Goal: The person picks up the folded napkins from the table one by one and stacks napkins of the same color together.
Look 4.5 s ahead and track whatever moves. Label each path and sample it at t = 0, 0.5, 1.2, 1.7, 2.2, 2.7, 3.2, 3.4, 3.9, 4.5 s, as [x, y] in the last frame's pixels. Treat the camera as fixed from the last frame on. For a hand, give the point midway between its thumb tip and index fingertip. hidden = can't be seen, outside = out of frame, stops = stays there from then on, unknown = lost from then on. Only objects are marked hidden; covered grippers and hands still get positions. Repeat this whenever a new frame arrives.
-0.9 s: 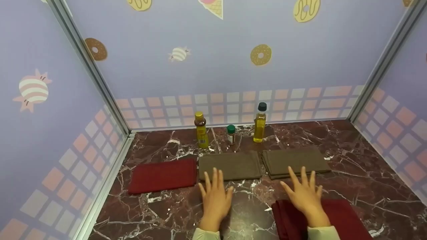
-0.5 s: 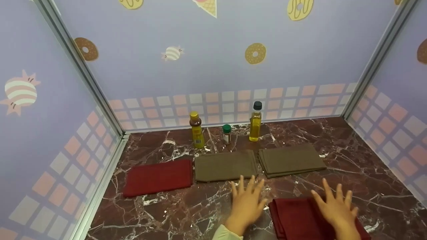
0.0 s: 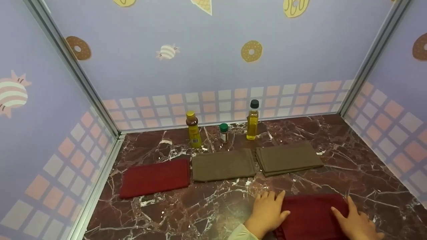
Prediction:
folded dark red napkin: [314, 218] [313, 217] [302, 219] [277, 210] [238, 200] [205, 195] [181, 192] [173, 190] [161, 184] [154, 178]
left hand: [285, 198] [278, 201] [264, 210] [243, 196] [206, 188] [173, 182] [148, 188] [142, 185] [131, 184] [121, 178]
right hand: [337, 197] [336, 204] [326, 206] [302, 197] [263, 189] [230, 189] [206, 185] [199, 183] [187, 177] [179, 174]

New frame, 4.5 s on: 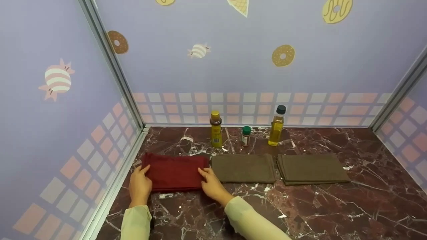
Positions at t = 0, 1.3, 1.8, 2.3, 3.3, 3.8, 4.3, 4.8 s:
folded olive green napkin: [243, 169] [243, 169] [243, 169] [243, 168] [246, 166] [264, 163] [293, 164] [311, 165]
left hand: [144, 168] [163, 164] [214, 160] [218, 163] [222, 166] [242, 167] [270, 168] [288, 169]
right hand: [199, 171] [232, 164] [256, 161] [260, 167] [271, 166] [293, 162] [322, 163] [339, 162]

